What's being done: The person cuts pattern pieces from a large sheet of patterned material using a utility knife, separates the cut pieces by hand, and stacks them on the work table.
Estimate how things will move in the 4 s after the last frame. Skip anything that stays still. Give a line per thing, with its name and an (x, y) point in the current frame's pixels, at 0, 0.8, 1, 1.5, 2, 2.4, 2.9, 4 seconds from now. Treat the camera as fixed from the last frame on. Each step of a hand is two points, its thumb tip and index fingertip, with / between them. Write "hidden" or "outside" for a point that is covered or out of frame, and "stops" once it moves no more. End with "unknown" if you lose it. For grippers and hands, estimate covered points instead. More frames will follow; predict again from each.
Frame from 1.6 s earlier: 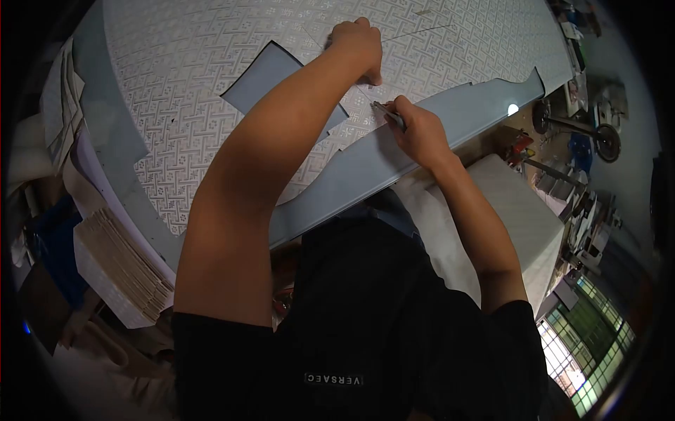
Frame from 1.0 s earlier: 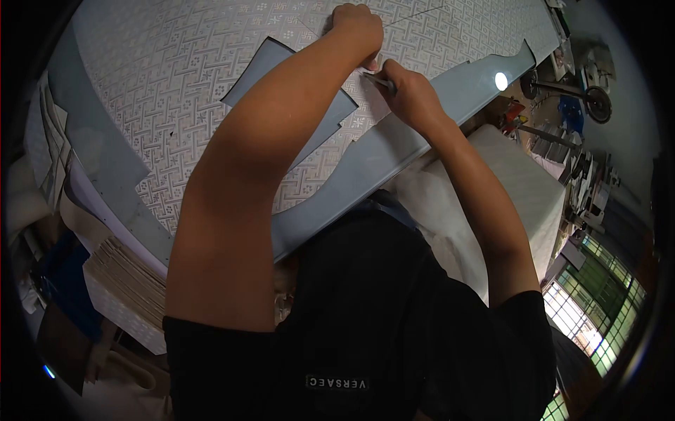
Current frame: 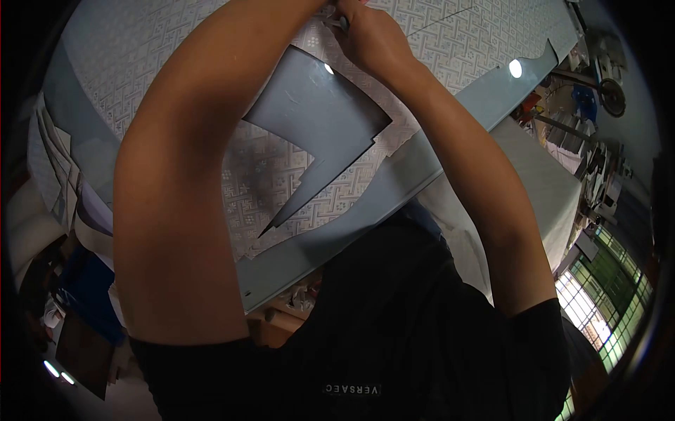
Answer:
grey utility knife: (340, 18) (368, 7) (357, 0) (405, 50) (477, 71) (510, 47) (522, 41) (528, 42)
curved patterned cut piece: (350, 46) (350, 46) (350, 46) (350, 46) (401, 54) (436, 25) (448, 21) (281, 133)
left hand: (367, 64)/(361, 34) (355, 26)/(349, 6) (354, 21)/(349, 3) (356, 19)/outside (379, 15)/outside (405, 17)/(378, 7) (425, 6)/(401, 3) (431, 60)/(409, 42)
right hand: (345, 39)/(351, 29) (360, 12)/(370, 1) (354, 7)/outside (392, 51)/(399, 34) (469, 78)/(475, 59) (504, 52)/(509, 36) (518, 47)/(521, 33) (528, 47)/(524, 36)

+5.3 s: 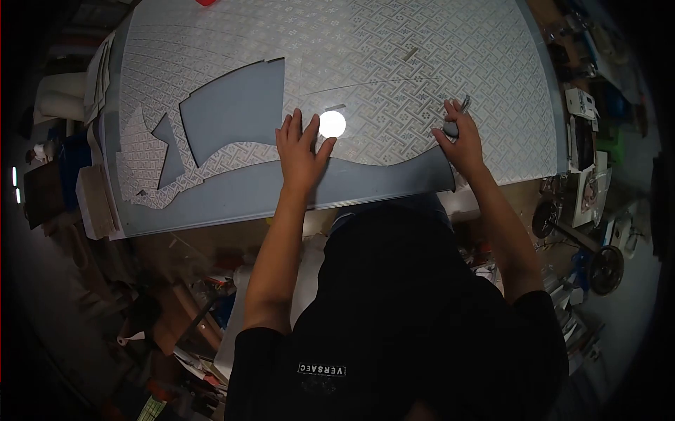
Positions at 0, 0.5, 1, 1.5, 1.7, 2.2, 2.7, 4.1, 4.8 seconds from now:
grey utility knife: (457, 118) (459, 119) (456, 119) (456, 120) (456, 120) (456, 120) (456, 121) (465, 140) (449, 137)
left hand: (332, 142)/(317, 118) (333, 143)/(318, 119) (332, 142)/(318, 118) (333, 142)/(319, 118) (332, 141)/(318, 119) (332, 141)/(317, 118) (329, 142)/(314, 119) (424, 109)/(423, 82) (424, 120)/(424, 72)
right hand: (438, 130)/(446, 111) (438, 131)/(446, 113) (436, 132)/(448, 121) (437, 132)/(446, 115) (436, 133)/(445, 117) (435, 132)/(444, 116) (436, 131)/(447, 121) (459, 142)/(467, 137) (443, 140)/(452, 134)

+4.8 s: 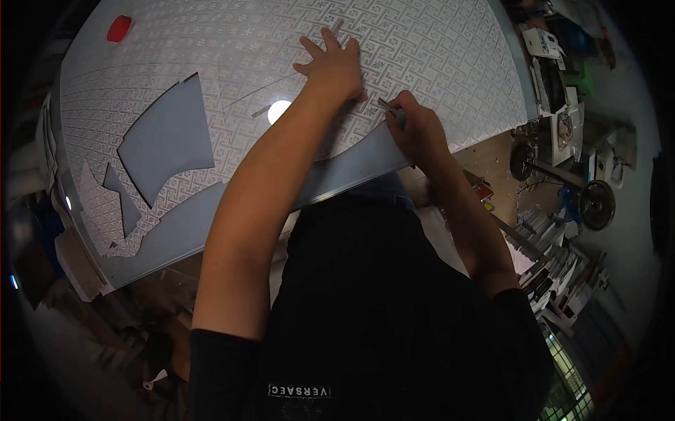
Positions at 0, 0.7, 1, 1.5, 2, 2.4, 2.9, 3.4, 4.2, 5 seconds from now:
grey utility knife: (392, 111) (388, 118) (414, 106) (419, 96) (416, 92) (416, 92) (354, 5) (359, 1) (308, 20) (295, 25)
left hand: (361, 96)/(351, 43) (360, 93)/(352, 42) (360, 93)/(353, 42) (373, 85)/(345, 36) unknown
right hand: (387, 116)/(396, 106) (383, 116)/(391, 114) (406, 107)/(416, 102) (413, 101)/(420, 93) (411, 97)/(420, 91) (408, 95)/(418, 88) (348, 11)/(357, 1) (355, 6)/outside (308, 6)/outside (299, 32)/(293, 25)

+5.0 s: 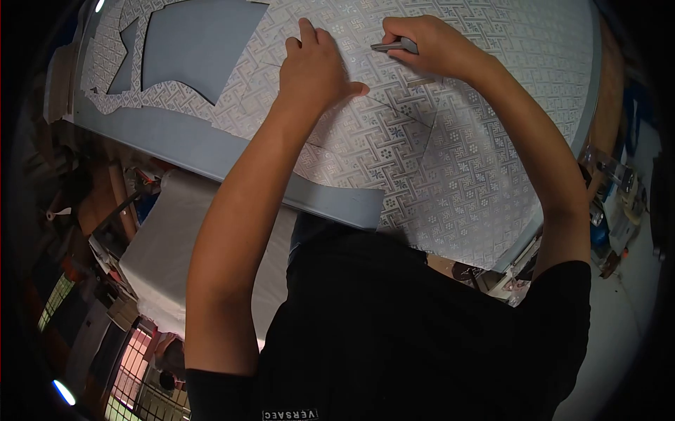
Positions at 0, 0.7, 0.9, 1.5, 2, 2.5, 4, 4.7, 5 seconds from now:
grey utility knife: (395, 46) (313, 0) (311, 4) (444, 171) (429, 196) (424, 194) (409, 186) (397, 184) (371, 175)
left hand: (358, 88)/(319, 37) (358, 88)/(317, 32) (358, 87)/(315, 30) (382, 134)/(371, 94) (377, 151)/(375, 88) (377, 151)/(372, 86) (370, 146)/(368, 89) (367, 139)/(351, 70) (367, 137)/(351, 69)
right hand: (392, 57)/(393, 45) (321, 7)/outside (317, 10)/outside (437, 177)/(439, 166) (424, 199)/(430, 195) (426, 195)/(430, 192) (403, 193)/(404, 182) (400, 188)/(403, 183) (371, 178)/(374, 174)

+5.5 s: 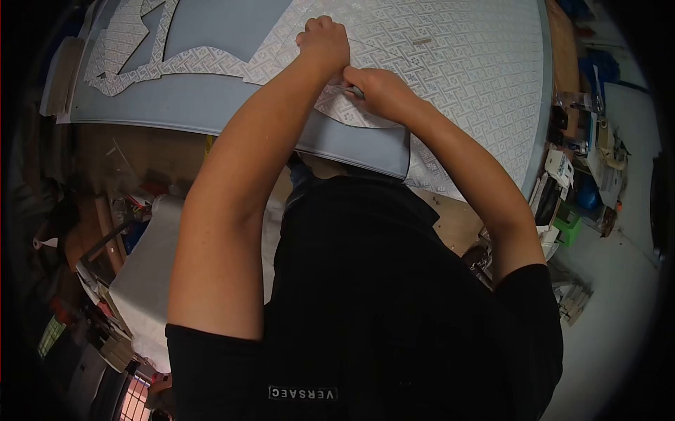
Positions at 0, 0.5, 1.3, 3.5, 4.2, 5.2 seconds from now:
grey utility knife: (351, 89) (317, 78) (300, 66) (275, 78) (277, 61) (325, 16)
left hand: (339, 66)/(333, 29) (301, 57)/(336, 26) (286, 59)/(312, 23) unknown
right hand: (350, 93)/(353, 84) (316, 83)/(317, 73) (299, 73)/(301, 62) (267, 79)/(276, 75) (272, 61)/(281, 59) (322, 20)/(332, 22)

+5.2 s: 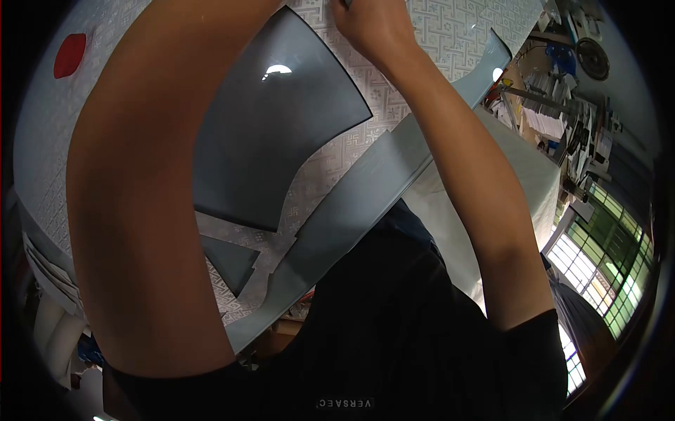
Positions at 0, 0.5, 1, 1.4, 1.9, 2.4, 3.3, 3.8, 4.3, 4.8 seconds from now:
grey utility knife: (344, 3) (356, 10) (448, 93) (443, 88) (432, 77) (434, 90) (482, 145) (495, 136) (504, 117) (515, 80)
curved patterned cut piece: (427, 16) (427, 16) (427, 16) (427, 16) (427, 16) (427, 16) (427, 16) (438, 5) (378, 57) (209, 288)
clear plastic pattern template: (422, 8) (422, 8) (422, 8) (422, 8) (422, 8) (422, 8) outside outside stops
right hand: (350, 9)/(363, 2) (352, 21)/(367, 14) (441, 95)/(451, 87) (437, 91)/(445, 81) (428, 81)/(435, 71) (430, 91)/(437, 84) (475, 144)/(480, 139) (489, 135)/(493, 129) (498, 116)/(501, 109) (512, 81)/(512, 73)

